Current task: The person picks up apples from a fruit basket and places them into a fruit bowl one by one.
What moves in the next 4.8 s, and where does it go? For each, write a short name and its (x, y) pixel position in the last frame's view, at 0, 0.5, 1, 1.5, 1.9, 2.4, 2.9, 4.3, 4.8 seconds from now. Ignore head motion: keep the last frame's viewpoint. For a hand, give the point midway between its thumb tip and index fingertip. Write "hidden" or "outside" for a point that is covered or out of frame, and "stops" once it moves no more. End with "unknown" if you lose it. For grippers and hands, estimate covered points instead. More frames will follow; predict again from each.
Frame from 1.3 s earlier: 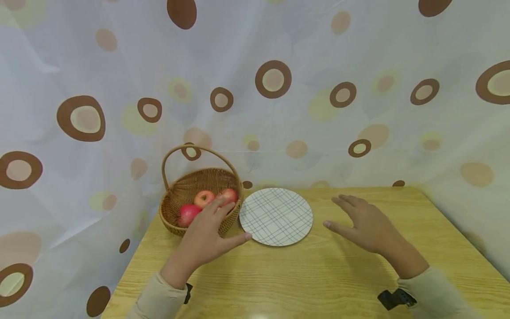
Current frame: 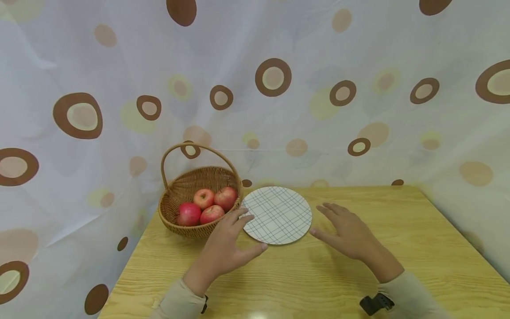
left hand: (265, 228) (267, 233) (269, 234) (274, 231) (276, 230) stops
right hand: (318, 215) (313, 218) (307, 220) (298, 223) (294, 224) (289, 226) (284, 226) stops

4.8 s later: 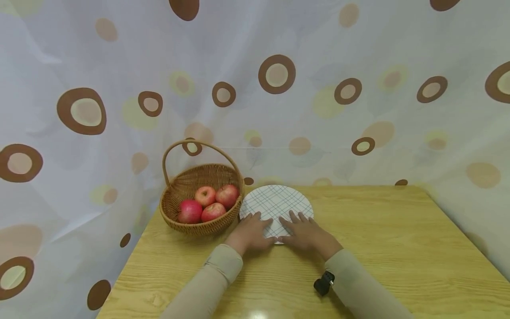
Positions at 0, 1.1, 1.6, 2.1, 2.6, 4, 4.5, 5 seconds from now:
white checkered plate: (277, 214) (282, 218) (284, 219) (285, 219) (293, 224) (311, 235) (319, 240) (329, 247)
left hand: (279, 226) (287, 231) (287, 231) (288, 231) (297, 238) (317, 249) (327, 255) (338, 263)
right hand: (285, 225) (291, 230) (292, 231) (292, 232) (302, 238) (320, 249) (328, 255) (338, 261)

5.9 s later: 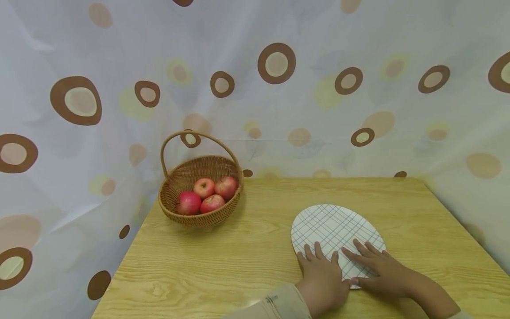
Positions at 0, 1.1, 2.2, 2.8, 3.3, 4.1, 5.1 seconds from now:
left hand: (348, 262) (335, 264) (289, 238) (265, 236) (251, 238) (226, 228) (193, 196)
right hand: (347, 261) (347, 253) (315, 236) (300, 228) (283, 225) (259, 218) (238, 204)

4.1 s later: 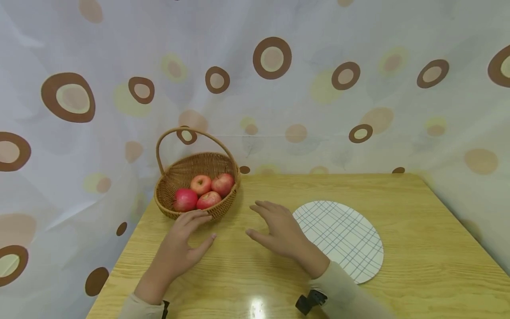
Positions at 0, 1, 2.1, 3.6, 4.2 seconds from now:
left hand: (222, 225) (189, 193) (182, 189) (183, 194) (185, 196)
right hand: (255, 216) (234, 201) (223, 196) stops

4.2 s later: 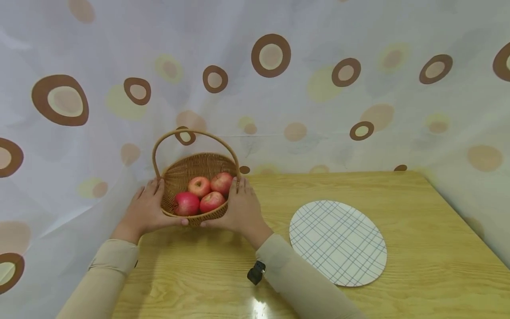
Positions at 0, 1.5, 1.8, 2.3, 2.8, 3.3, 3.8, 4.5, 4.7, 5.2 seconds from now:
wicker basket with handle: (198, 189) (204, 195) (213, 198) (227, 206) (238, 215) (246, 222) (249, 227) stops
red apple: (212, 202) (220, 210) (229, 214) (244, 223) (254, 233) (262, 240) (266, 245) stops
left hand: (184, 198) (191, 207) (198, 211) (214, 219) (223, 229) (229, 236) stops
right hand: (227, 198) (235, 205) (245, 209) (261, 218) (272, 227) (281, 236) (286, 240) (284, 238) (284, 238) (290, 236)

